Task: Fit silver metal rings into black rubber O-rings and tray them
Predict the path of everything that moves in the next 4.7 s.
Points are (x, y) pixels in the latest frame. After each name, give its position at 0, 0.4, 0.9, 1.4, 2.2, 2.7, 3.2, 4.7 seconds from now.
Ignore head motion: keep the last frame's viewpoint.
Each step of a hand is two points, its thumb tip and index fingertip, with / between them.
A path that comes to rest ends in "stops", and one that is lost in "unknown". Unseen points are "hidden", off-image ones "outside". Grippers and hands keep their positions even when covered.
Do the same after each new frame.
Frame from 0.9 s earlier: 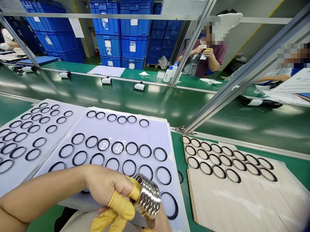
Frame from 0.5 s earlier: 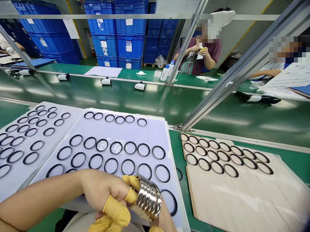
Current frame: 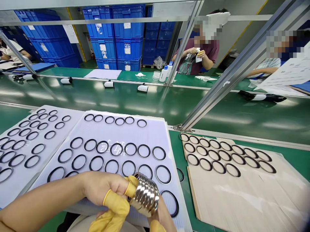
stack of silver metal rings: (146, 195) (147, 195) (152, 194) (159, 197) (186, 189) (186, 166) hidden (175, 199)
small bunch of silver metal rings: hidden hidden hidden (143, 190) (139, 184) (148, 189) (153, 185) (162, 200)
single black-rimmed ring: hidden hidden hidden hidden hidden (183, 169) (182, 180) (182, 180)
left hand: (126, 214)/(125, 230) (129, 215)/(123, 225) (137, 229)/outside (141, 221)/outside (147, 204)/(144, 218) (140, 209)/(145, 219) (149, 202)/(149, 210) (146, 228)/(152, 222)
right hand: outside/(120, 189) outside/(125, 190) (161, 222)/(138, 182) (154, 211)/(148, 172) (181, 191)/(175, 172) (180, 164)/(178, 167) unknown

